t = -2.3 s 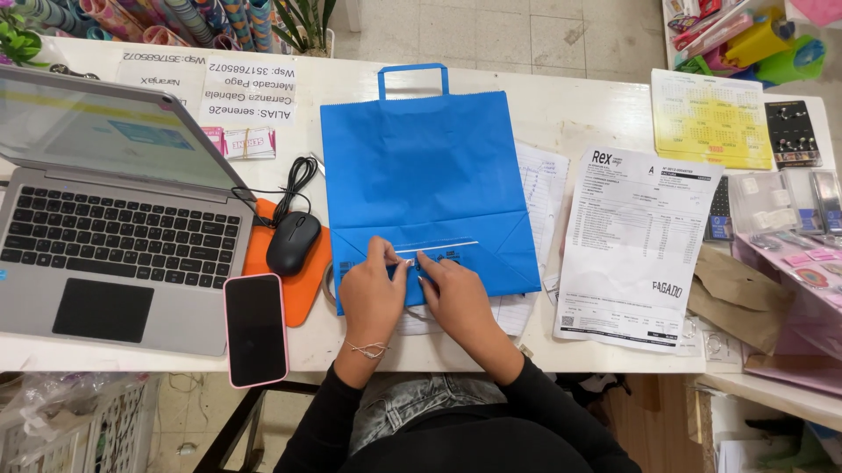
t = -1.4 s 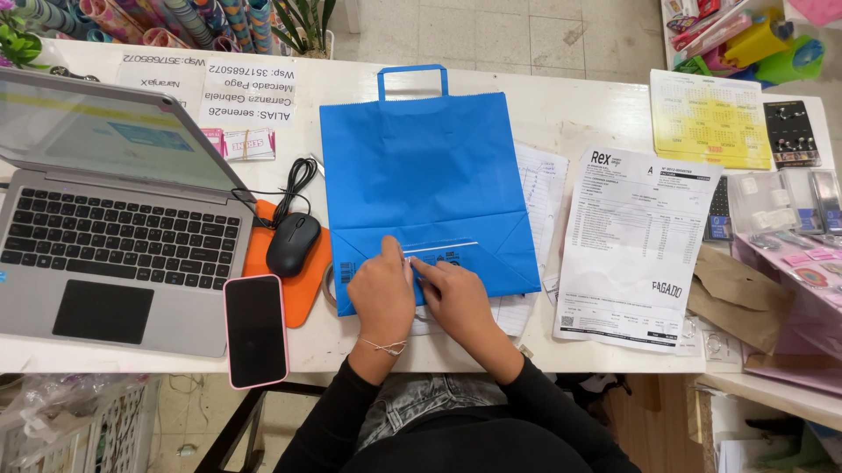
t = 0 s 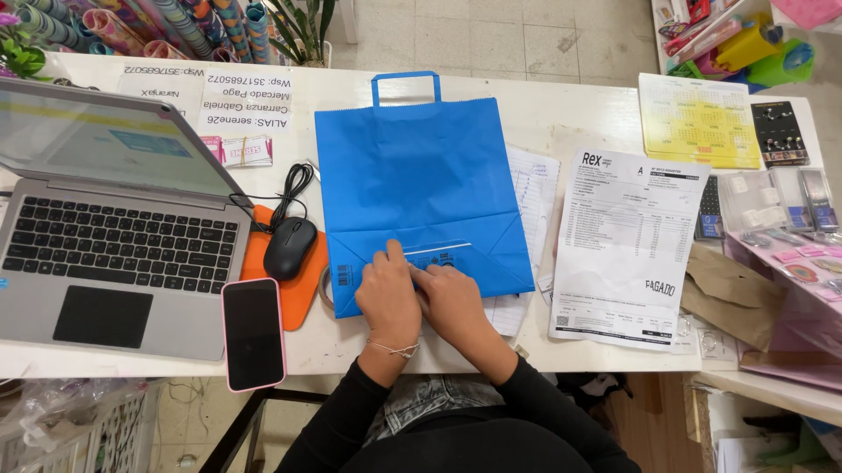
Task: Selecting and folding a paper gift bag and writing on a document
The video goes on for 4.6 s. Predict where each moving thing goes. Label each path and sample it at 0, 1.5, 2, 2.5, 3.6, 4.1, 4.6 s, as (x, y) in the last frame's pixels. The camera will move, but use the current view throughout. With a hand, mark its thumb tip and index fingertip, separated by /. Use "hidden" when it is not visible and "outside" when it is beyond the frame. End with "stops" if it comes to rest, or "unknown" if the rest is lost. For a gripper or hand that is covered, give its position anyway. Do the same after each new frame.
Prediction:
left hand: (401, 268)/(393, 254) (392, 265)/(379, 267) (395, 262)/(380, 271) (402, 260)/(380, 271) (385, 313)/(405, 268) (385, 296)/(403, 267) (383, 305)/(402, 297)
right hand: (419, 289)/(407, 271) (424, 286)/(409, 267) (423, 287)/(408, 268) (423, 288)/(408, 267) (429, 306)/(428, 274) (442, 319)/(442, 286) (463, 307)/(465, 278)

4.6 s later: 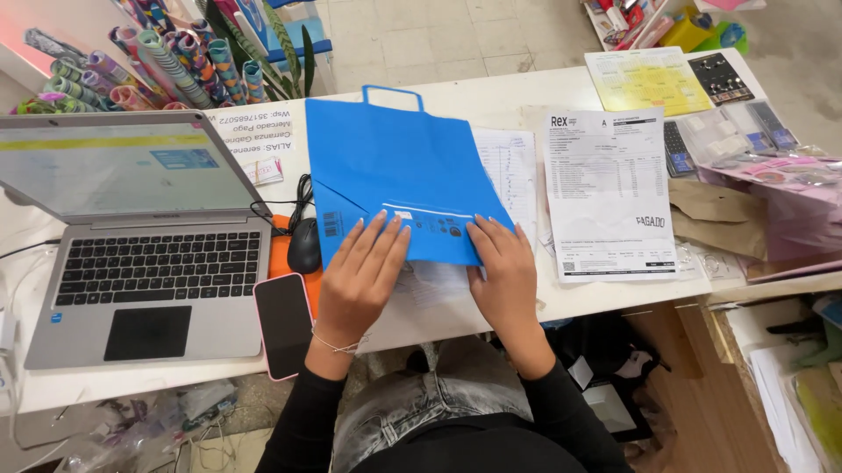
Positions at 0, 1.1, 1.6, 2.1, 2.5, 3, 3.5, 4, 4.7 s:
blue paper gift bag: (405, 181) (311, 247) outside outside outside outside hidden hidden hidden
small white price sticker: (403, 214) (363, 325) outside outside outside outside hidden hidden hidden
left hand: (399, 245)/(413, 229) (338, 404)/(331, 360) outside outside outside unknown
right hand: (471, 258)/(467, 226) (413, 311)/(374, 309) (383, 471)/outside outside outside outside unknown

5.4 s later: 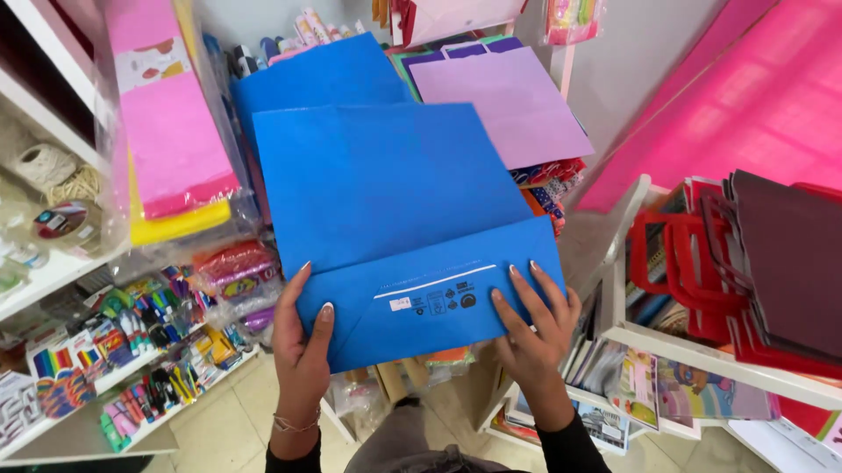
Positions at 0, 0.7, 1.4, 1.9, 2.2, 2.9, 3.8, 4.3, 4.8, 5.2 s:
blue paper gift bag: (401, 226) (337, 120) (324, 123) (315, 122) (315, 122) (315, 122) (315, 122) hidden hidden hidden
small white price sticker: (400, 304) (332, 164) (309, 159) (304, 161) (304, 161) (304, 161) hidden hidden hidden hidden
lilac paper gift bag: (500, 105) (500, 105) (500, 105) (500, 105) (493, 109) (493, 117) (631, 275) outside outside outside
left hand: (323, 310)/(306, 268) (307, 164)/(294, 138) (347, 177)/(332, 144) (442, 180)/(454, 162) (455, 182)/(469, 163) (466, 156)/(476, 148) (527, 349)/(533, 343) outside outside outside
right hand: (509, 311)/(494, 295) (398, 147)/(390, 133) (373, 170)/(377, 140) (458, 185)/(459, 152) (483, 169)/(475, 149) (474, 186)/(472, 164) (661, 421)/(677, 391) outside outside outside

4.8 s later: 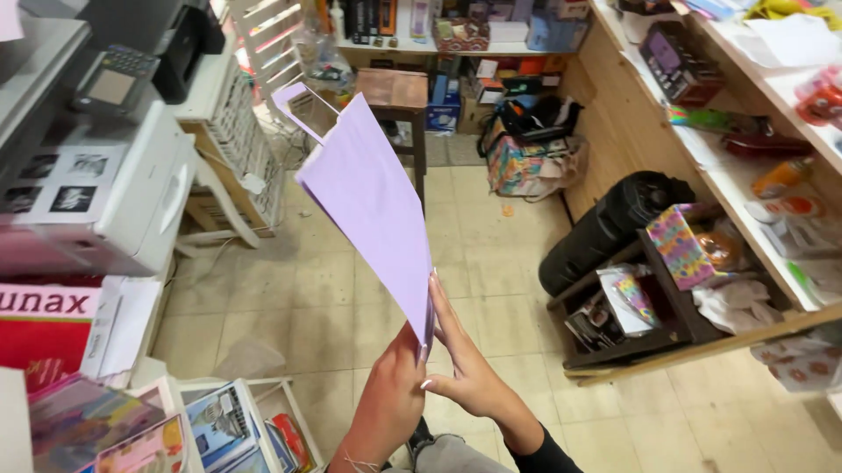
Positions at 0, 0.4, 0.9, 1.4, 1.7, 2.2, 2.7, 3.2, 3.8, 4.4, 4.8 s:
lilac paper gift bag: (378, 210) (498, 234) (505, 265) (496, 246) (482, 220) (414, 149) (356, 116) (340, 71) (334, 62) stops
left hand: (425, 355)/(432, 308) (481, 362)/(502, 315) (518, 300)/(481, 232) (475, 237)/(452, 199) (468, 224)/(476, 214) (398, 153)/(408, 148) (343, 131)/(351, 125) (322, 106)/(332, 103) (316, 101)/(336, 88) (317, 89)/(331, 88) (323, 99)/(338, 92)
right hand: (425, 385)/(431, 283) (498, 310)/(490, 321) (530, 303)/(510, 267) (538, 269)/(522, 253) (503, 238)/(498, 227) (449, 160)/(444, 158) (404, 137)/(400, 137) (389, 79)/(430, 19) (385, 75)/(409, 6) (370, 84)/(406, 12) (361, 77)/(403, 14)

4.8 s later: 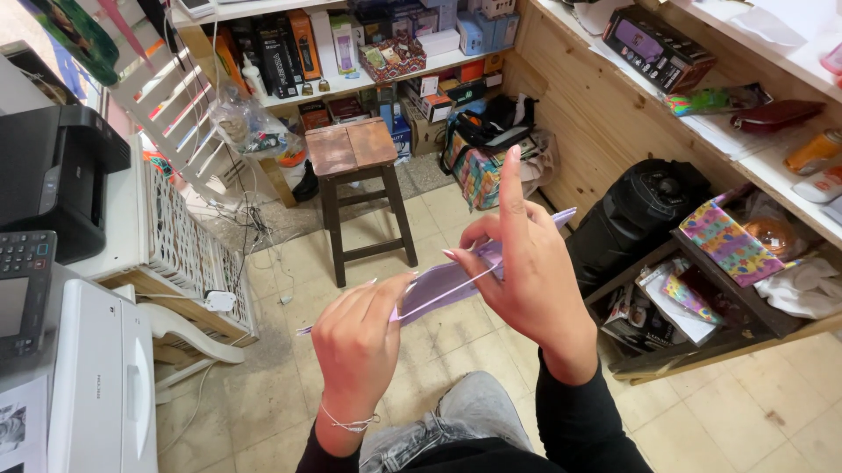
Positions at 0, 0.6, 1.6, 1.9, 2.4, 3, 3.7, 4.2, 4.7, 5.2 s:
lilac paper gift bag: (441, 285) (410, 264) (452, 313) (457, 326) (456, 322) (462, 314) (466, 314) (468, 309) (437, 304) (440, 286)
left hand: (387, 293)/(410, 277) (349, 286)/(374, 252) (426, 300)/(441, 301) (425, 305)/(437, 295) (412, 307)/(425, 308) (427, 308)/(432, 312) (438, 314)/(429, 326) (461, 312)/(474, 281) (459, 294)/(423, 242) (430, 286)/(429, 253)
right hand: (446, 252)/(513, 159) (463, 277)/(449, 222) (475, 291)/(466, 277) (472, 287)/(465, 280) (473, 278)/(456, 274) (471, 260)/(497, 205) (480, 264)/(485, 207) (472, 246)/(471, 216) (479, 239)/(458, 228) (507, 242)/(469, 230)

